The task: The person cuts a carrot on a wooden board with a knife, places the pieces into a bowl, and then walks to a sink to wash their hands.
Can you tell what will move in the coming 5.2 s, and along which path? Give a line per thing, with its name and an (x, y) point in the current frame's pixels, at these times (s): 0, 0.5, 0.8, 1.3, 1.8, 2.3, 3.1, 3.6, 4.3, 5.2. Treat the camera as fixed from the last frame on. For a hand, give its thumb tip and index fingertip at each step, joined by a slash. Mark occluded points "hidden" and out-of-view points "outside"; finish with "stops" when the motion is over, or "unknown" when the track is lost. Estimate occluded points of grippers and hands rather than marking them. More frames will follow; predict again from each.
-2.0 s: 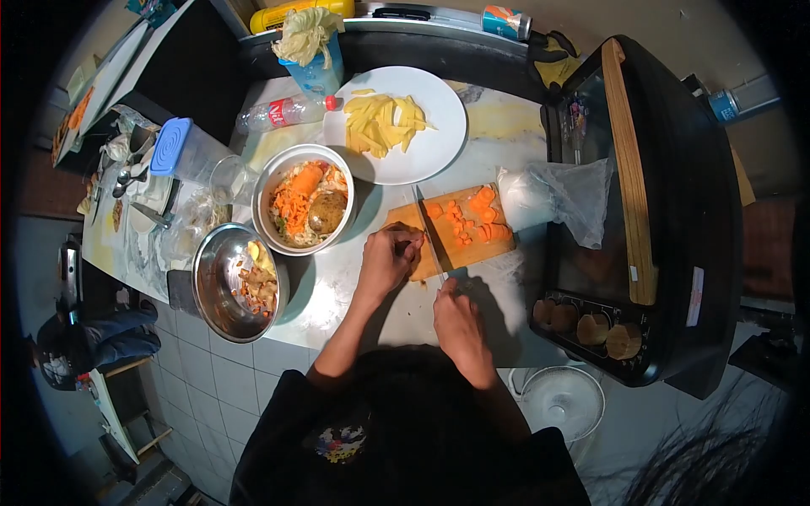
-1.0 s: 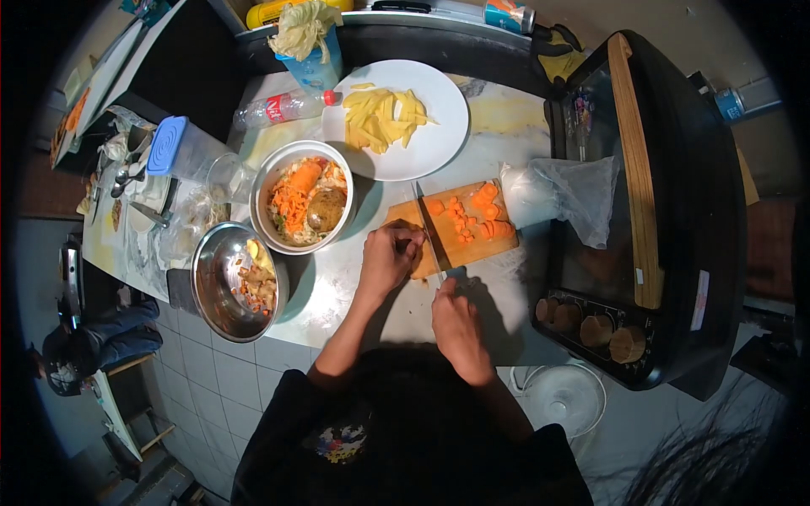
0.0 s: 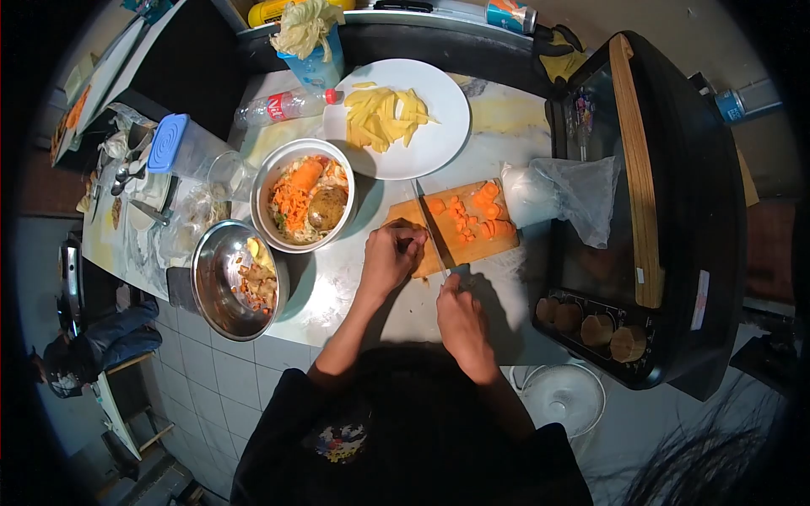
kitchen knife: (438, 247) (438, 248) (437, 247) (436, 248) (436, 249) (439, 247) (464, 252) (462, 263) (459, 256) (444, 254)
small carrot piece: (423, 231) (423, 231) (422, 231) (424, 232) (424, 231) (423, 233) (426, 234) (432, 235) (404, 238) (275, 204)
left hand: (415, 244)/(423, 234) (415, 245)/(422, 235) (415, 245)/(423, 234) (415, 243)/(422, 234) (418, 241)/(422, 233) (419, 241)/(422, 234) (419, 241)/(421, 233) (431, 241)/(425, 231) (400, 246)/(401, 231) (276, 202)/(274, 198)
right hand: (449, 299)/(453, 290) (447, 298)/(452, 293) (441, 293)/(452, 293) (442, 296)/(450, 294) (441, 300)/(447, 297) (457, 291)/(461, 287) (472, 299)/(479, 299) (472, 310)/(478, 310) (471, 307)/(476, 302) (452, 302)/(460, 304)

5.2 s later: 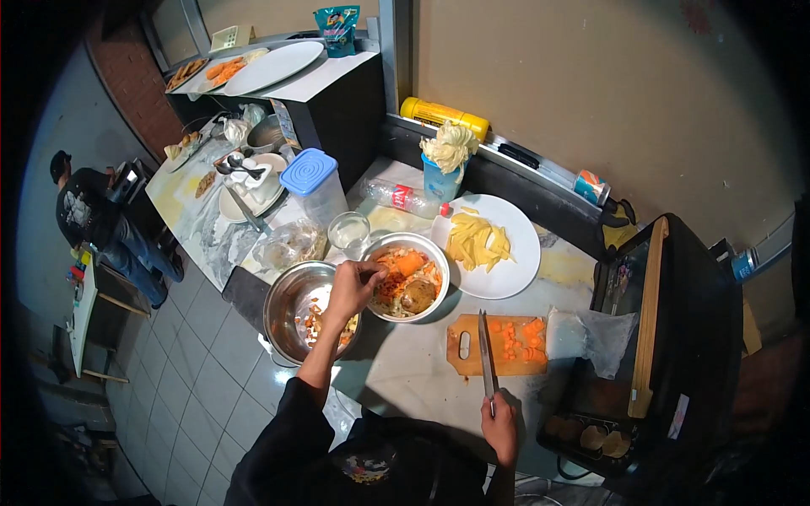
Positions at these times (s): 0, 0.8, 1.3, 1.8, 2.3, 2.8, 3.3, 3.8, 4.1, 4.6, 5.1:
kitchen knife: (487, 363) (492, 358) (507, 355) (494, 352) (478, 351) (490, 359) (490, 359) hidden hidden hidden hidden
left hand: (383, 272)/(381, 268) (393, 267)/(387, 260) (394, 279)/(394, 267) (463, 346)/(464, 336) (450, 386)/(457, 371) (364, 442)/(369, 441) outside outside outside (136, 484)/(137, 480) (111, 452)/(111, 450)
right hand: (484, 400)/(488, 405) (490, 394)/(496, 393) (502, 393)/(512, 394) (490, 390)/(500, 393) (481, 383)/(498, 380) (450, 416)/(456, 410) outside (210, 505)/(206, 498) (173, 494)/(173, 491) (138, 459)/(141, 460) (112, 437)/(113, 440)

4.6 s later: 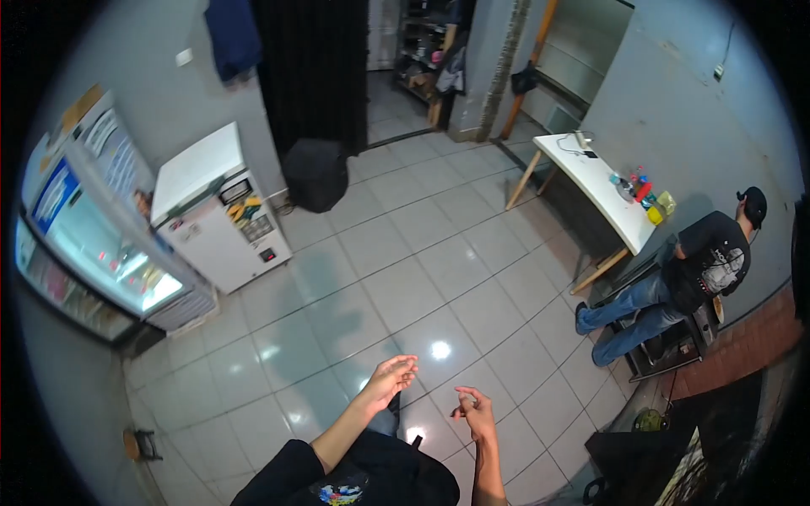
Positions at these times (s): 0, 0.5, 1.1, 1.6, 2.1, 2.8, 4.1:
left hand: (410, 354)/(416, 352) (470, 256)/(471, 248) (473, 151)/(474, 154) (510, 112)/(508, 111) (501, 89)/(500, 86) (545, 84)/(548, 84) (545, 70)/(544, 71)
right hand: (458, 391)/(453, 388) (493, 272)/(487, 267) (496, 168)/(492, 165) (527, 137)/(530, 134) (507, 94)/(505, 93) (553, 97)/(553, 94) (552, 75)/(553, 74)

